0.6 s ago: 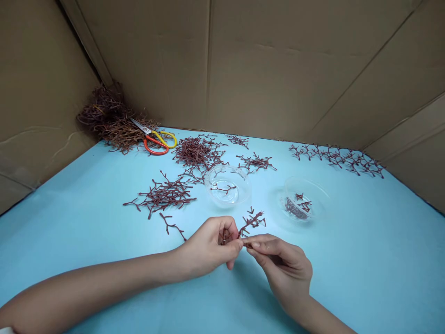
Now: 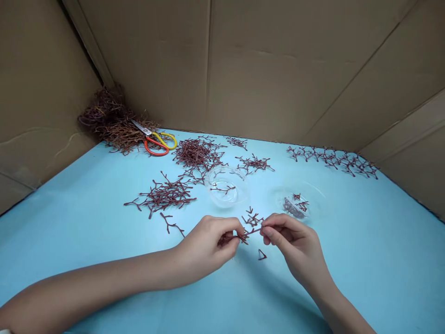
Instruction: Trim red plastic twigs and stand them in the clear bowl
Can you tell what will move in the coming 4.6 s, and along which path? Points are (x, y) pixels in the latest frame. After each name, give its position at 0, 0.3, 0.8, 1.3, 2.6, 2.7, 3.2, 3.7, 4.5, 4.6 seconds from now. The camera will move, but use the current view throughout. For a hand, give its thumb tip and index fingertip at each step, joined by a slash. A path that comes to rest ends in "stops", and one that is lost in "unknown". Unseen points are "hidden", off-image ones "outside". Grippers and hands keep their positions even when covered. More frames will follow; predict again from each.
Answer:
red plastic twig: (245, 235) (246, 237) (234, 223) (233, 220) (236, 233) (235, 234) (236, 234) (238, 235) (247, 242) (246, 246)
left hand: (233, 241)/(242, 247) (239, 234)/(249, 240) (229, 221)/(235, 228) (229, 219)/(233, 227) (234, 232)/(233, 240) (234, 232)/(233, 241) (231, 232)/(230, 243) (233, 234)/(233, 245) (242, 256)/(240, 248) (251, 269)/(246, 246)
right hand: (262, 225)/(262, 229) (266, 226)/(263, 228) (247, 240)/(243, 241) (251, 237)/(245, 244) (248, 238)/(245, 239) (247, 239)/(244, 241) (243, 240)/(239, 241) (241, 240)/(239, 243) (256, 226)/(259, 233) (260, 227)/(261, 234)

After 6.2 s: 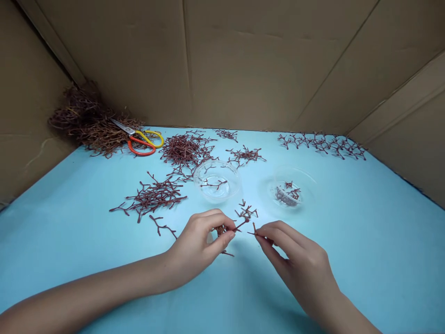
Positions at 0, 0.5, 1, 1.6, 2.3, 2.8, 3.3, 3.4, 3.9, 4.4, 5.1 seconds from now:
red plastic twig: (229, 233) (226, 234) (225, 233) (225, 235) (219, 241) (219, 248) (222, 255) (222, 255) (224, 255) (237, 239) (358, 200)
small V-shaped red twig piece: (253, 232) (238, 233) (237, 235) (239, 238) (237, 238) hidden hidden hidden hidden hidden hidden
left hand: (232, 229)/(236, 236) (227, 230)/(227, 244) (226, 229)/(225, 243) (225, 230)/(224, 245) (234, 235)/(228, 246) (232, 232)/(227, 243) (235, 238)/(229, 246) (235, 240)/(228, 249) (236, 248)/(230, 261) (246, 235)/(244, 223) (349, 201)/(366, 197)
right hand: (261, 236)/(253, 241) (248, 235)/(236, 239) (244, 234)/(239, 240) (245, 233)/(238, 241) (243, 235)/(236, 247) (244, 241)/(240, 232) (241, 245)/(238, 247) (243, 245)/(238, 252) (240, 250)/(236, 261) (236, 272)/(225, 256) (363, 212)/(351, 217)

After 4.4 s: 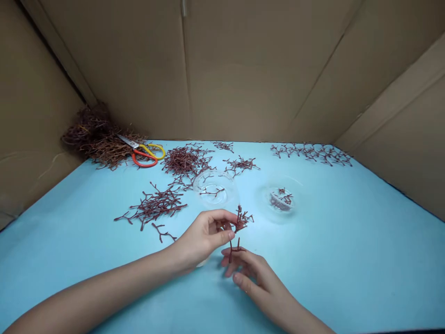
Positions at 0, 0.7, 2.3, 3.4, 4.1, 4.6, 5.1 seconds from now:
red plastic twig: (234, 239) (341, 202) hidden hidden hidden hidden hidden
red plastic twig: (212, 193) (212, 193) (212, 193) (215, 192) (222, 173) (232, 204) (214, 213)
left hand: (241, 235)/(239, 225) (331, 203)/(346, 200) (284, 155)/(285, 155) (161, 197)/(171, 180) (163, 203)/(172, 195) (224, 229)/(232, 221) (222, 219)/(217, 227)
right hand: (233, 270)/(224, 258) (346, 214)/(338, 219) unknown

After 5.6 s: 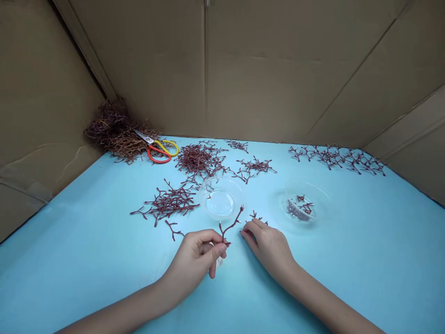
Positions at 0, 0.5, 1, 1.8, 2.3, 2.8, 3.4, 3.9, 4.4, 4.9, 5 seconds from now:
red plastic twig: (224, 234) (225, 235) (228, 240) (230, 244) (231, 246) (233, 248) (237, 255) (231, 246) (240, 251) stops
small red twig sprig: (243, 232) (242, 248) (240, 246) (239, 249) (238, 250) (237, 255) (235, 261) (237, 254) (237, 255) (230, 237) (230, 238)
left hand: (228, 243)/(225, 254) (227, 241)/(222, 253) (229, 245)/(221, 258) (231, 249)/(225, 262) (231, 251)/(225, 264) (238, 254)/(227, 267) (238, 260)/(227, 272) (231, 253)/(221, 263) (228, 256)/(230, 268) (221, 248)/(225, 245) (222, 250)/(228, 247)
right hand: (245, 230)/(245, 235) (243, 241)/(244, 254) (242, 248)/(241, 259) (241, 251)/(236, 258) (241, 252)/(237, 259) (241, 259)/(236, 263) (240, 264)/(236, 272) (257, 271)/(254, 275) (268, 239)/(267, 248) (271, 240)/(269, 244) (270, 240)/(268, 244)

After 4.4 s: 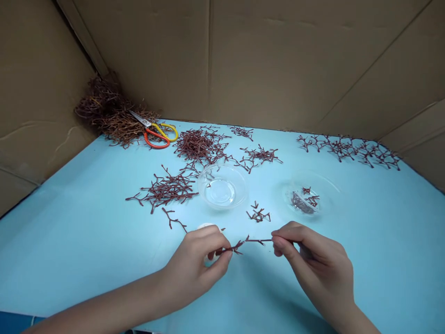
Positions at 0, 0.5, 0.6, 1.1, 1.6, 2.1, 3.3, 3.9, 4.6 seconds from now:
red plastic twig: (241, 244) (239, 241) (239, 242) (240, 243) (241, 243) (243, 245) (238, 259) (220, 230) (223, 236)
small red twig sprig: (237, 249) (231, 230) (230, 231) (232, 230) (233, 230) (235, 232) hidden hidden hidden
small red twig sprig: hidden hidden hidden hidden hidden hidden hidden (223, 227) (234, 239)
left hand: (227, 249)/(229, 260) (220, 241)/(225, 238) (221, 243)/(227, 241) (221, 247)/(205, 271) (218, 252)/(216, 271) (219, 240)/(191, 260) (229, 257)/(237, 262) (211, 226)/(211, 238) (213, 234)/(215, 245)
right hand: (272, 233)/(271, 244) (276, 235)/(274, 240) (274, 235)/(273, 240) (276, 235)/(275, 241) (278, 233)/(277, 240) (280, 237)/(280, 242) (267, 256)/(265, 264) (224, 227)/(220, 230) (240, 238)/(234, 244)

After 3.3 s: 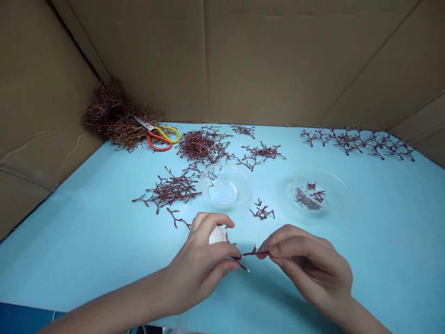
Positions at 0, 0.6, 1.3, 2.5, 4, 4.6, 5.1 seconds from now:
red plastic twig: (242, 256) (224, 228) (227, 234) (226, 236) (229, 243) (244, 243) (243, 273)
small red twig sprig: hidden (227, 226) (237, 237) (235, 239) (238, 248) hidden hidden
left hand: (233, 255)/(241, 259) (215, 225)/(215, 236) (217, 232)/(219, 242) (216, 237)/(220, 248) (223, 245)/(224, 255) (218, 249)/(235, 228) (236, 265)/(242, 278)
right hand: (271, 252)/(267, 260) (229, 226)/(224, 228) (243, 236)/(237, 241) (242, 242)/(234, 248) (242, 245)/(238, 240) (263, 230)/(264, 244) (257, 271)/(252, 274)

